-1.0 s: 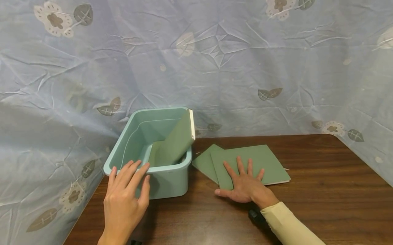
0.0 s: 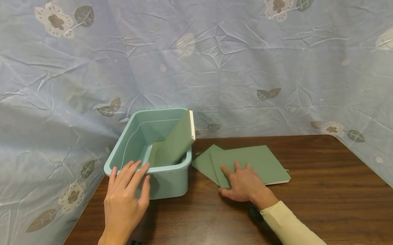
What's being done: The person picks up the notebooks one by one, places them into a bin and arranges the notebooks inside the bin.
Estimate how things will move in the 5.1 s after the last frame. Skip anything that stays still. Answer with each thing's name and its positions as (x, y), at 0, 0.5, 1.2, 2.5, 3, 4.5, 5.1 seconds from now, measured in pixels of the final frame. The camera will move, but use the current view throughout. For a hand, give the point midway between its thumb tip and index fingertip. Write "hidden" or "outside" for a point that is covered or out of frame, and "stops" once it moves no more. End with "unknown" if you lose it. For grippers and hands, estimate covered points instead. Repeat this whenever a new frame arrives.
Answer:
large green notebook: (251, 165) (250, 163) (250, 163) (250, 161) (252, 154) (255, 140) (253, 137)
right hand: (213, 174) (216, 171) (217, 168) (219, 165) (223, 156) (246, 128) (245, 119)

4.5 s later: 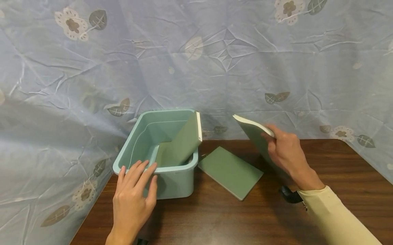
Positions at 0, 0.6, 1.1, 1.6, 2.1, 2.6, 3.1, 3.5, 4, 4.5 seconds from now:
large green notebook: (262, 144) (261, 141) (257, 136) (253, 130) (250, 126) (252, 120) (253, 113) (250, 108) (245, 102) (241, 96)
right hand: (253, 131) (253, 122) (251, 115) (249, 111) (251, 108) (259, 102) (260, 97) (259, 93) (255, 89) (251, 82)

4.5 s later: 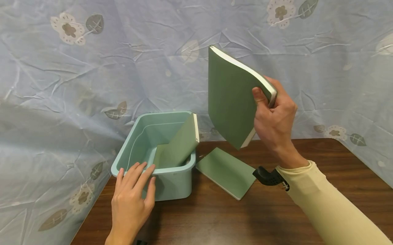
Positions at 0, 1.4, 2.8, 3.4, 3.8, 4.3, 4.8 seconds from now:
large green notebook: (235, 97) (215, 78) (214, 102) (208, 107) (206, 119) (199, 127) (170, 149)
right hand: (245, 84) (234, 70) (232, 87) (228, 93) (220, 97) (221, 95) (221, 90)

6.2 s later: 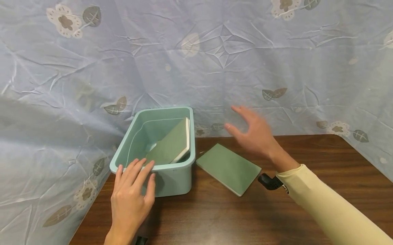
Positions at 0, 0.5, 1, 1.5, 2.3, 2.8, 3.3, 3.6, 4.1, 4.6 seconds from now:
right hand: (221, 116) (217, 129) (215, 144) (213, 159) unknown

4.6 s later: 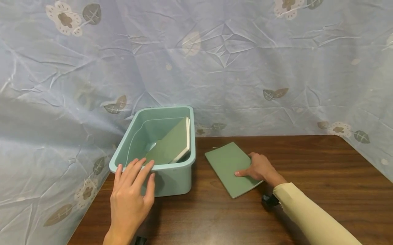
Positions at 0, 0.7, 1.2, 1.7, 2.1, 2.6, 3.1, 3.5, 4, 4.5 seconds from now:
small green notebook: (232, 169) (230, 164) (227, 159) (224, 148) (223, 141) (222, 134) (223, 124) (217, 118) (207, 117) (192, 124)
right hand: (234, 161) (232, 150) (228, 143) (227, 135) (226, 129) (225, 124) (229, 114) (225, 108) (217, 108) (205, 111)

